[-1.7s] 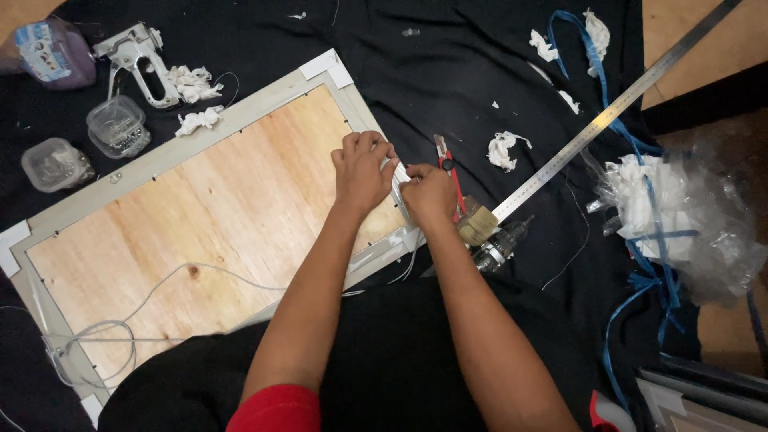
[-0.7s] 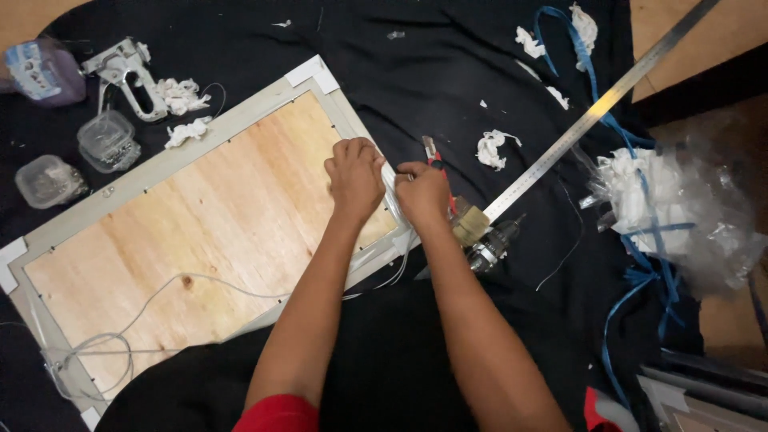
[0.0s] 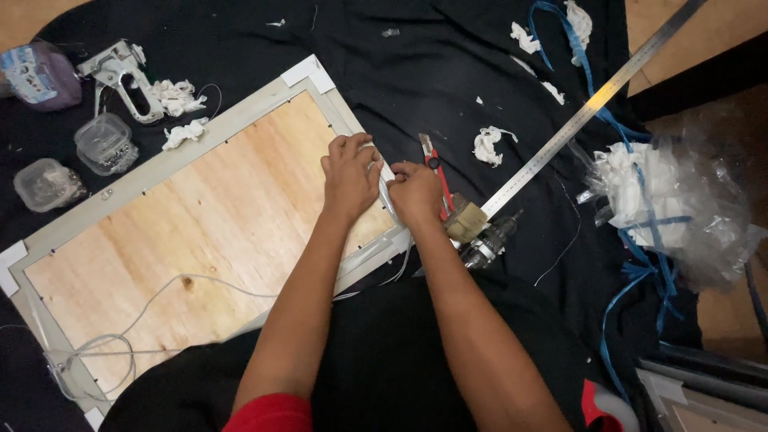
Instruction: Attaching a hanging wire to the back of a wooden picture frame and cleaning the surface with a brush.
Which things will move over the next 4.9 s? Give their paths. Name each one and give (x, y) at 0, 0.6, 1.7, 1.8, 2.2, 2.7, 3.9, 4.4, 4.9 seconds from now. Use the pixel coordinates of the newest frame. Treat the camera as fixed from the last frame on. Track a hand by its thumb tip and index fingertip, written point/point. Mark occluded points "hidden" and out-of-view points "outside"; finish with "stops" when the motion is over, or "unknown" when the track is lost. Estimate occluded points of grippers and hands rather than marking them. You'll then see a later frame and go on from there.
grey hanging cord: (234, 288) (232, 287) (228, 286) (227, 284) (225, 282) (187, 276) (222, 282) stops
red utility knife: (438, 173) (427, 150) (421, 169) stops
left hand: (380, 162)/(376, 163) (367, 167)/(370, 158) (357, 193)/(359, 192) (354, 197)/(355, 200) (343, 195)/(347, 205) (362, 160)/(362, 161) (362, 170)/(351, 133) (358, 172)/(352, 129) (355, 170)/(348, 128)
right hand: (394, 183)/(394, 171) (417, 166)/(424, 159) (361, 203)/(357, 196) (355, 206)/(353, 200) (348, 201)/(344, 196) (376, 194)/(376, 192) (376, 173)/(382, 176) (375, 175)/(380, 174) (376, 187)/(380, 173)

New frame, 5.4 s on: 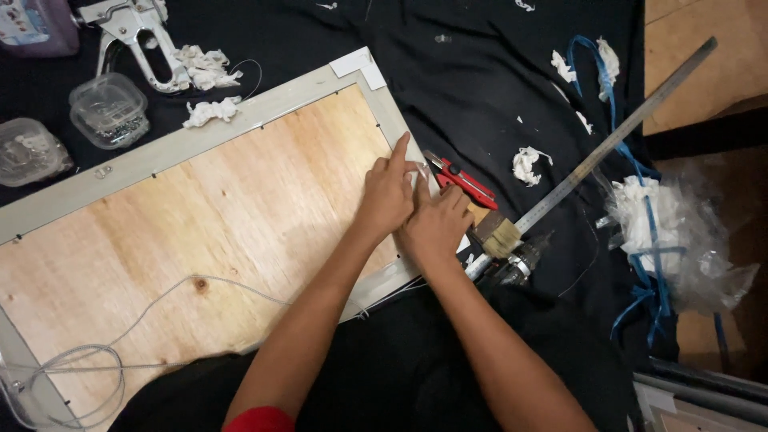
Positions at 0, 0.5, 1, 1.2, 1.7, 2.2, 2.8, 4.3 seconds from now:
left hand: (408, 176)/(407, 133) (406, 177)/(405, 130) (405, 179)/(411, 132) (405, 178)/(412, 132) (408, 180)/(415, 133) (409, 180)/(411, 130) (418, 175)/(420, 127) (421, 172)/(427, 128)

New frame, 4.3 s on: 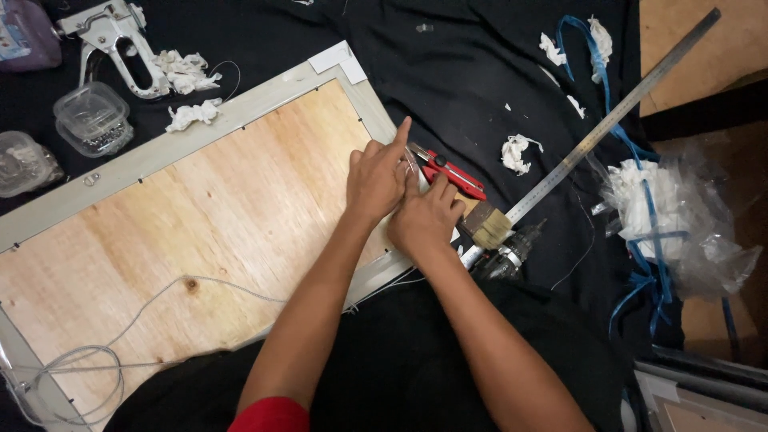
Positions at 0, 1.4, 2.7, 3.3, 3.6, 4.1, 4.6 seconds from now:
grey hanging cord: (238, 287) (238, 286) (238, 287) (239, 288) (240, 287) (239, 289) (246, 247)
left hand: (407, 166)/(409, 120) (403, 162)/(402, 119) (406, 168)/(402, 119) (404, 162)/(407, 138) (405, 162)/(398, 118) (398, 161)/(394, 123) (371, 289)/(383, 265)
right hand: (400, 210)/(412, 172) (410, 215)/(410, 172) (411, 215)/(413, 171) (413, 217)/(413, 169) (414, 216)/(411, 170) (409, 208)/(403, 193) (375, 184)/(368, 199)

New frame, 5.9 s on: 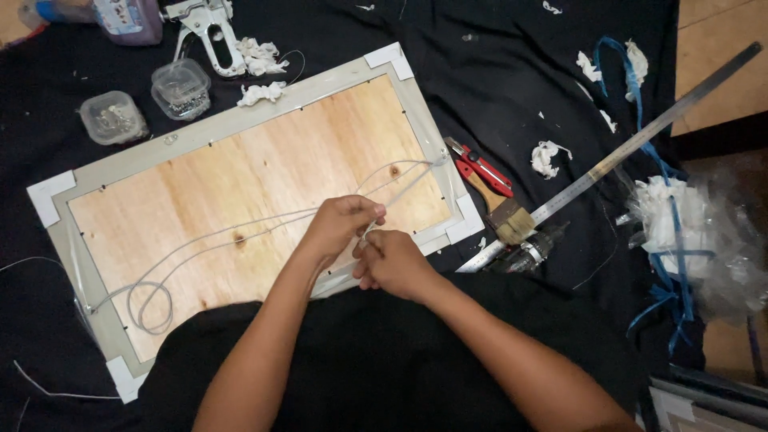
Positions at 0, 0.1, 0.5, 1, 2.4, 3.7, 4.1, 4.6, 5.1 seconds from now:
grey hanging cord: (264, 223) (262, 222) (271, 223) (267, 227) (242, 266) (279, 258) stops
left hand: (381, 210)/(382, 213) (377, 207)/(376, 211) (380, 204)/(380, 213) (357, 198)/(342, 183) (359, 212)/(360, 207) (309, 214)/(314, 218) (304, 220)/(307, 221) (302, 212)/(308, 214) (316, 228)/(318, 231)
right hand: (364, 248)/(357, 257) (364, 242)/(362, 245) (394, 219)/(380, 209) (425, 180)/(414, 193) (370, 188)/(370, 187) (353, 195)/(354, 197) (374, 225)/(375, 226) (407, 214)/(402, 208) (374, 188)/(357, 171)

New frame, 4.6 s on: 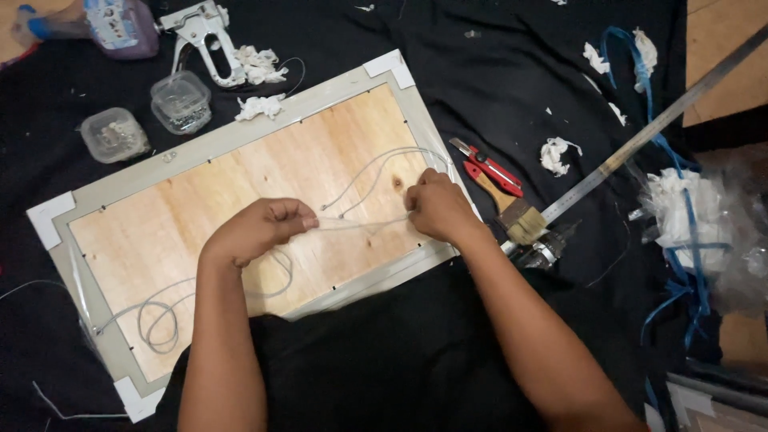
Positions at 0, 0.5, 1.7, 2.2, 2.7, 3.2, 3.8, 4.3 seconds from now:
grey hanging cord: (288, 266) (290, 273) (368, 201) (338, 219) (296, 237) (307, 233) (309, 240) (310, 247)
left hand: (311, 224)/(316, 225) (325, 240)/(327, 242) (351, 210)/(356, 218) (323, 249)/(327, 243) (404, 211)/(392, 194) (388, 201)/(391, 191) (413, 184)/(415, 189) (414, 193)/(422, 195)
right hand: (415, 218)/(410, 212) (381, 194)/(363, 177) (291, 398)/(289, 399) (430, 176)/(414, 174) (341, 312)/(353, 319) (339, 313)/(352, 321) (405, 285)/(412, 280) (575, 159)/(572, 175)

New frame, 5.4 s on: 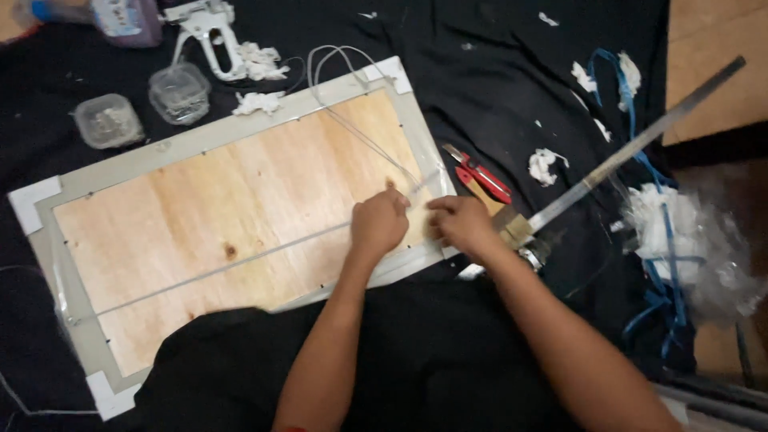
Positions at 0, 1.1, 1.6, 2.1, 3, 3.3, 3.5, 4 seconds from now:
left hand: (403, 201)/(406, 206) (399, 186)/(402, 193) (401, 180)/(399, 189) (402, 190)/(401, 187) (403, 187)/(402, 187) (402, 191)/(403, 199) (400, 196)/(410, 195) (409, 195)/(411, 195)
right hand: (437, 214)/(428, 206) (406, 197)/(401, 206) (419, 230)/(421, 245) (437, 224)/(436, 247) unknown

